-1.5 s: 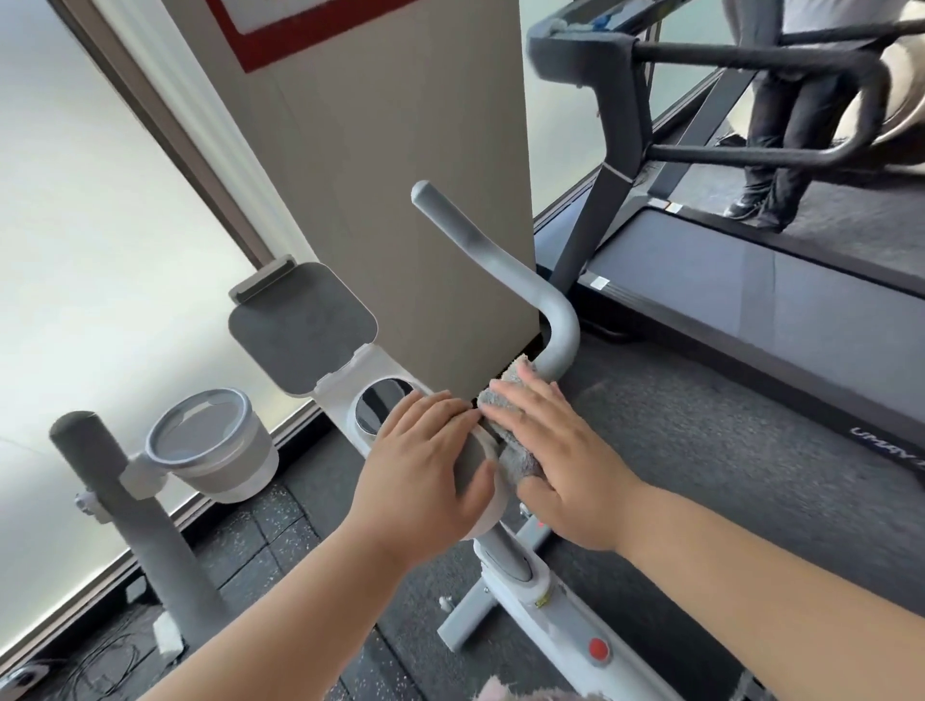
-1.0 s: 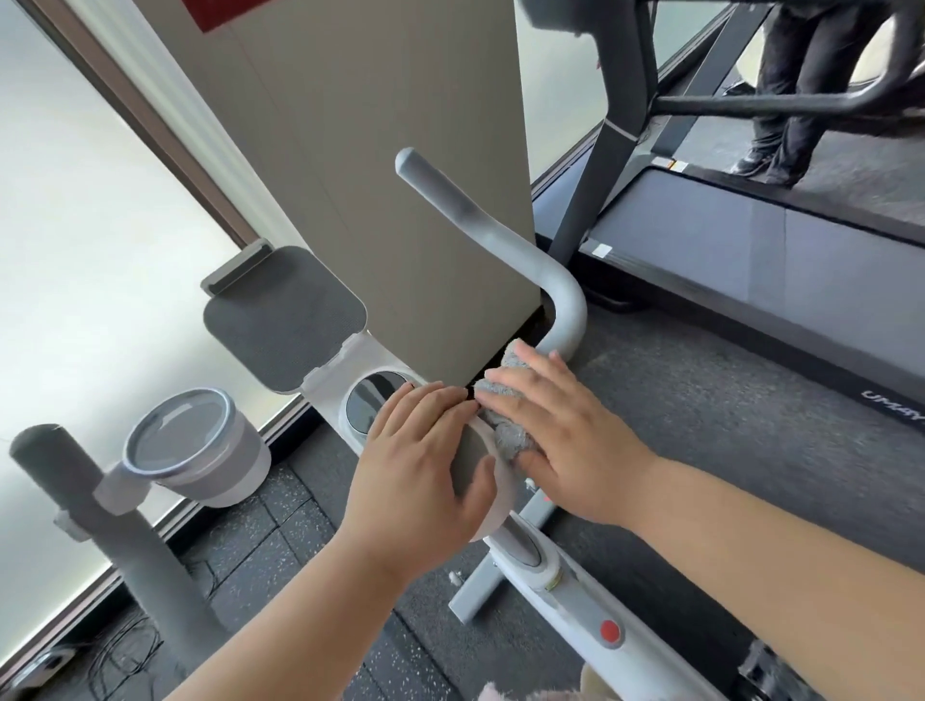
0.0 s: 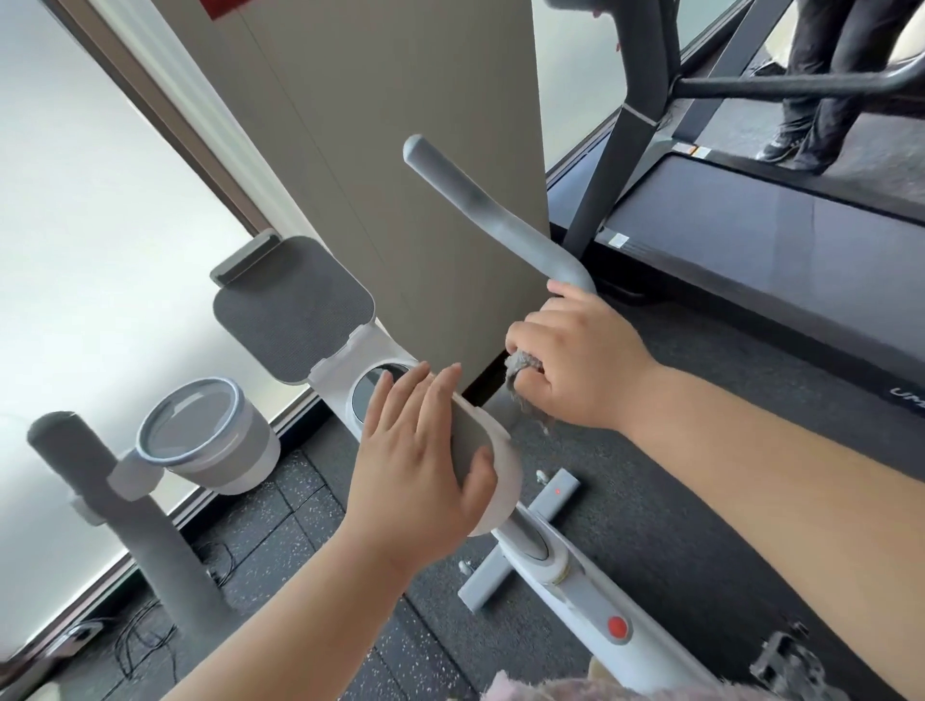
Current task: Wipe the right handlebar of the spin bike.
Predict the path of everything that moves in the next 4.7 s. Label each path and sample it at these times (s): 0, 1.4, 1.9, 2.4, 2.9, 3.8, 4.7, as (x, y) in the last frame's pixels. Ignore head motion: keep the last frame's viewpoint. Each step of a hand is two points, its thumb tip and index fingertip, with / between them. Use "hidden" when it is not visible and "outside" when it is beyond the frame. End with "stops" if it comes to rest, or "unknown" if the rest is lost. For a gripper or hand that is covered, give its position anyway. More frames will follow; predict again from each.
gray cleaning cloth: (525, 367) (563, 332) (548, 356) (549, 353) (556, 342) (561, 331) (555, 304)
left hand: (477, 446)/(455, 377) (485, 443)/(484, 396) (534, 438)/(497, 362) (518, 433)/(501, 360) (531, 437)/(512, 351) (533, 433)/(511, 335) (534, 435)/(516, 352)
right hand: (532, 363)/(533, 359) (539, 348)/(604, 301) (538, 340)/(610, 322) (550, 327)/(601, 303) (557, 303)/(592, 262) (562, 303)/(587, 244) (539, 323)/(548, 262)

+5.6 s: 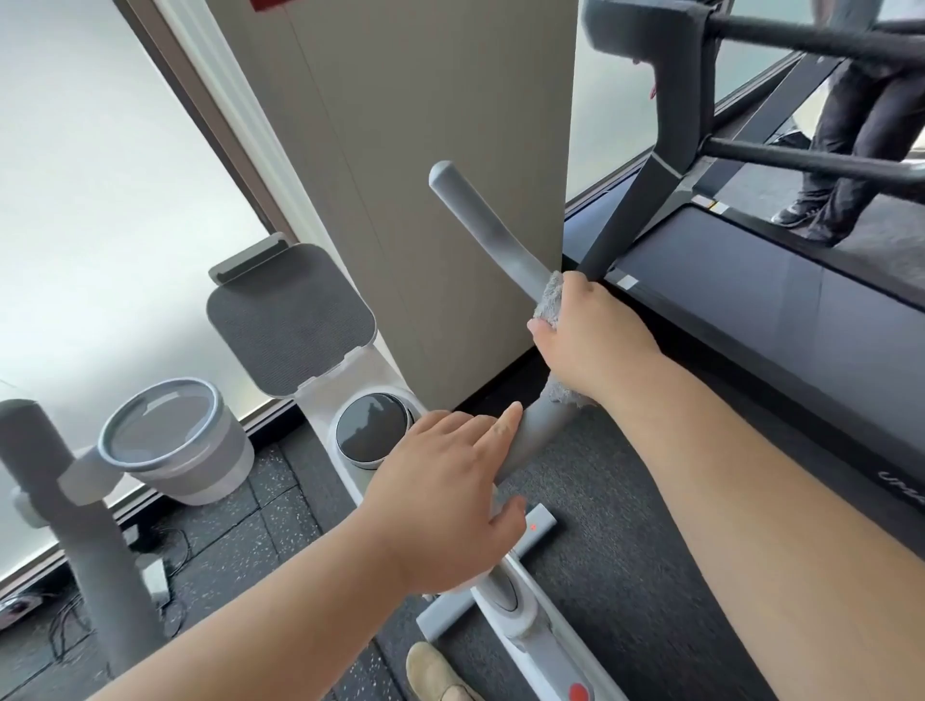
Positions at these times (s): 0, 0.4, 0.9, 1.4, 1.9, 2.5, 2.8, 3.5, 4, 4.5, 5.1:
gray cleaning cloth: (555, 321) (543, 305) (518, 288) (498, 259) (490, 253) (463, 234) (499, 257) (472, 236) (439, 211) (418, 190) (439, 217)
left hand: (523, 493)/(519, 401) (528, 490)/(517, 398) (522, 488)/(516, 406) (416, 407)/(417, 378) (423, 408)/(433, 401) (411, 403)/(426, 399) (409, 400)/(427, 396) (405, 403)/(425, 397) (409, 401)/(426, 395) stops
right hand: (538, 319)/(572, 295) (528, 310)/(557, 276) (516, 305)/(535, 253) (495, 279)/(519, 239) (481, 261)/(506, 192) (445, 234)/(480, 150) (492, 268)/(526, 245) (451, 226)/(476, 184) (419, 180)/(438, 153) (424, 187)/(427, 179) (453, 215)/(437, 143)

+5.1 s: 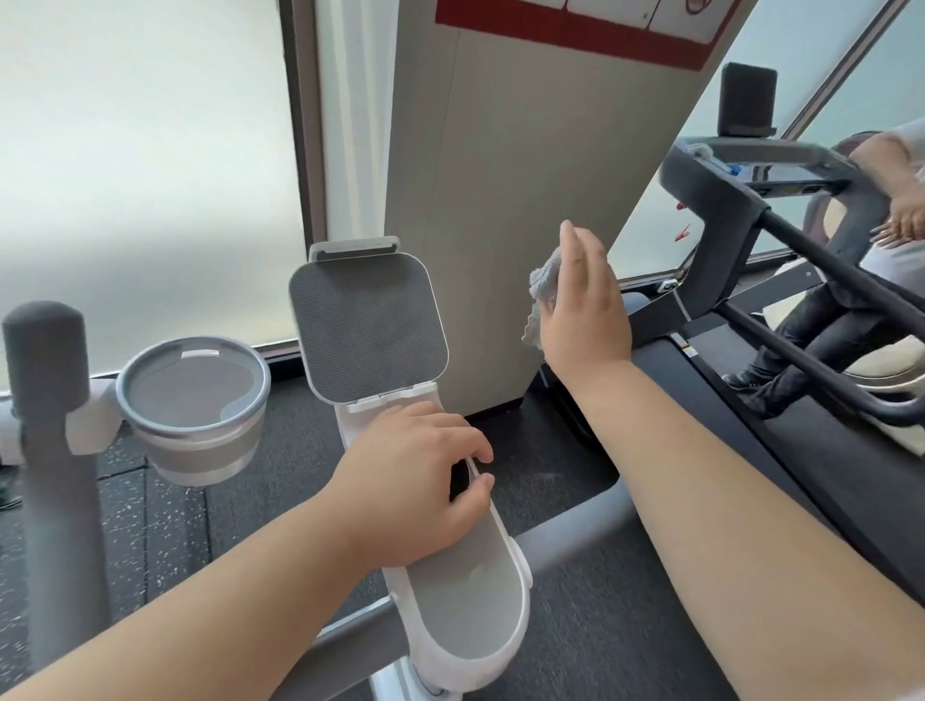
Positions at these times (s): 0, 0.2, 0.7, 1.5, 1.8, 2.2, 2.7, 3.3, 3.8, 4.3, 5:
gray cleaning cloth: (542, 289) (534, 279) (535, 286) (585, 326) (571, 304) (557, 294) (576, 353) (609, 412) (615, 447) (618, 485) (582, 503)
left hand: (490, 470)/(491, 462) (487, 472)/(490, 463) (488, 470)/(491, 463) (491, 472)/(490, 466) (491, 472)/(489, 466) (488, 470)/(488, 464) (489, 468)/(488, 464) (487, 469)/(488, 468) (490, 468)/(488, 468) (481, 465)/(480, 464) (476, 483)/(468, 475)
right hand: (554, 292)/(575, 227) (555, 274)/(547, 228) (543, 265)/(542, 228) (589, 274)/(557, 306) (585, 240)/(562, 279) (545, 267)/(578, 263) (574, 353)/(601, 335) (587, 386)/(575, 384) (596, 414)/(609, 409) (618, 447)/(608, 456) (609, 482)/(633, 476)

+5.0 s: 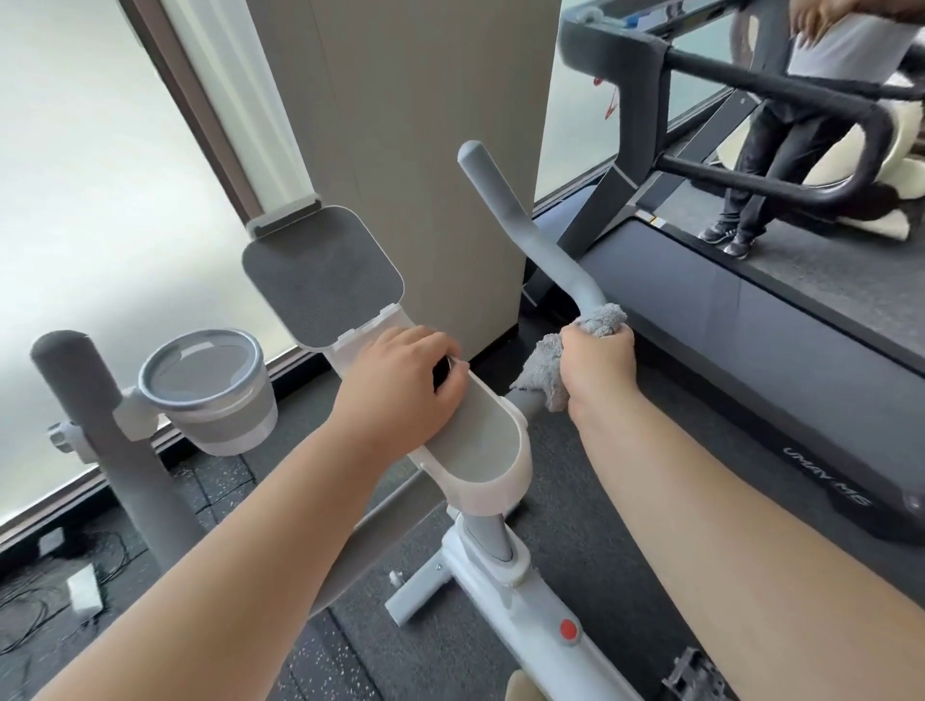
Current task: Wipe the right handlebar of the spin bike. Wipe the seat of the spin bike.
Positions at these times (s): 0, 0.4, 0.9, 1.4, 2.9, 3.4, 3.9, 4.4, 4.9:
gray cleaning cloth: (556, 357) (541, 375) (531, 509) outside outside outside outside outside outside
left hand: (454, 362)/(451, 365) (454, 408)/(458, 374) (473, 469)/(482, 451) (651, 646)/(661, 607) outside outside outside outside outside
right hand: (570, 329)/(592, 319) (559, 345)/(630, 334) (525, 465)/(525, 483) outside outside outside outside outside outside

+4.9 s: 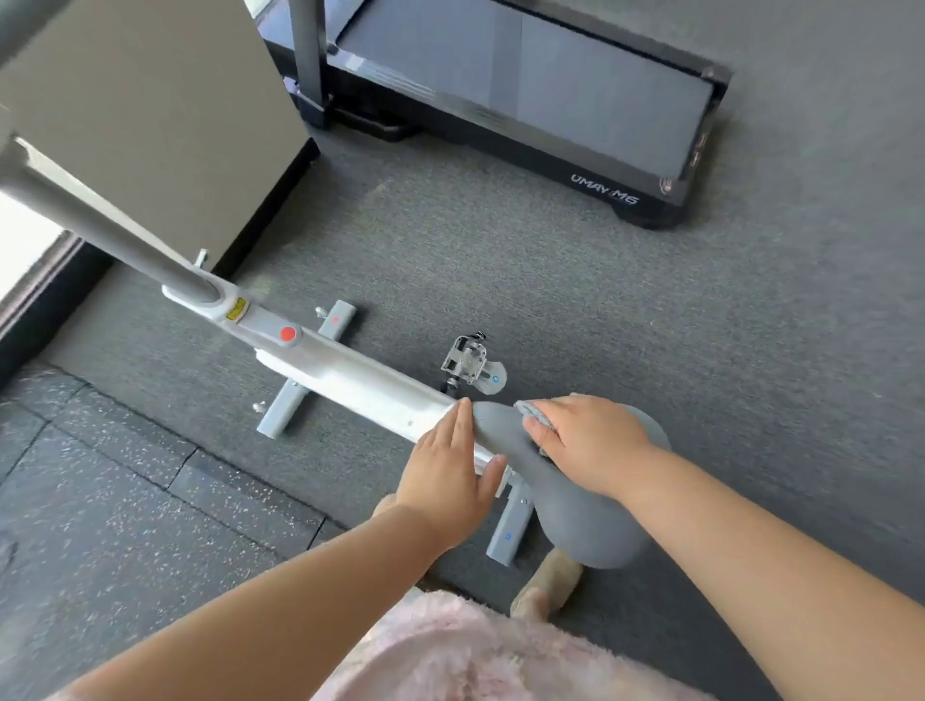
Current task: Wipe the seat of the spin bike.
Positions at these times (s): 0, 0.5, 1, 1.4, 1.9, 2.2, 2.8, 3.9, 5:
gray cleaning cloth: (535, 418) (533, 431) (499, 417) (536, 422) (557, 423) (569, 418) (579, 415) (552, 402) (568, 411)
left hand: (501, 451)/(464, 397) (517, 443)/(456, 397) (521, 444)/(452, 398) (521, 434)/(449, 403) (513, 435)/(458, 428) (520, 434)/(460, 422) (515, 440)/(461, 422) (517, 435)/(464, 419) (511, 439)/(470, 408)
right hand: (531, 417)/(528, 411) (502, 408)/(484, 398) (478, 408)/(457, 398) (490, 405)/(462, 397) (514, 408)/(476, 391) (524, 405)/(488, 397) (545, 408)/(509, 404) (548, 416)/(507, 384) (577, 428)/(530, 406)

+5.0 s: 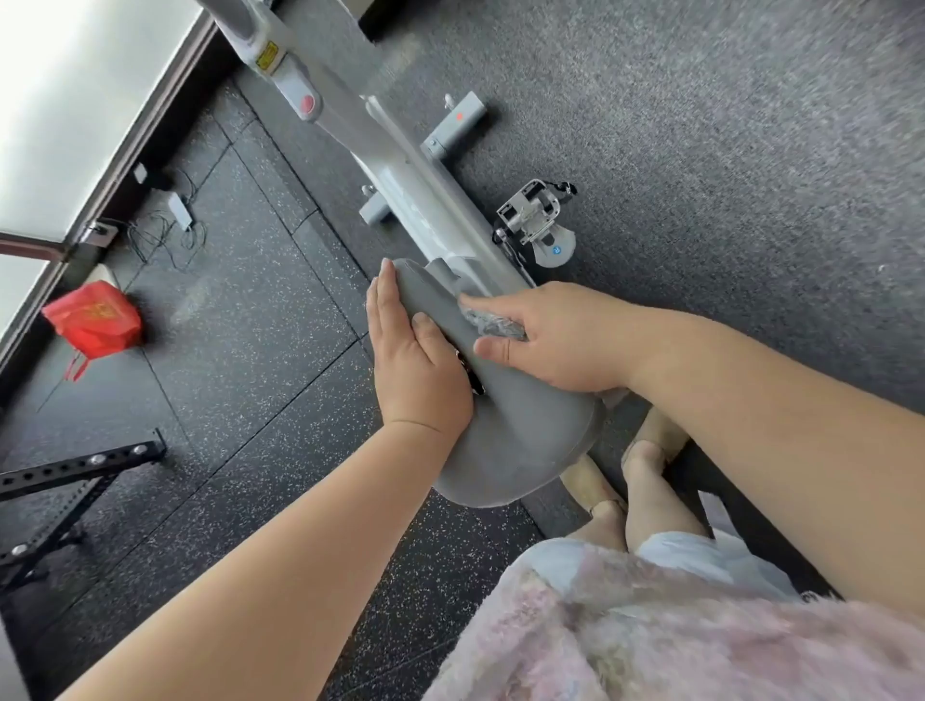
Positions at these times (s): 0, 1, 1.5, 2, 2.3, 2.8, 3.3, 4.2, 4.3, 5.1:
gray cleaning cloth: (494, 321) (443, 344) (460, 351) (475, 324) (481, 308) (542, 358) (546, 346) (576, 388) (575, 386) (577, 416)
left hand: (413, 319)/(383, 264) (440, 379)/(397, 319) (444, 388)/(399, 319) (447, 389)/(399, 322) (448, 391)/(400, 322) (453, 375)/(396, 321) (472, 363)/(410, 304) (472, 364)/(406, 303) (472, 365)/(406, 305) (473, 367)/(415, 305)
right hand: (473, 345)/(462, 293) (465, 391)/(438, 364) (481, 400)/(465, 382) (506, 390)/(478, 341) (491, 334)/(474, 315) (481, 302)/(468, 313) (498, 279)/(474, 307) (573, 294)/(532, 331) (549, 283)/(533, 353) (596, 327)/(541, 332)

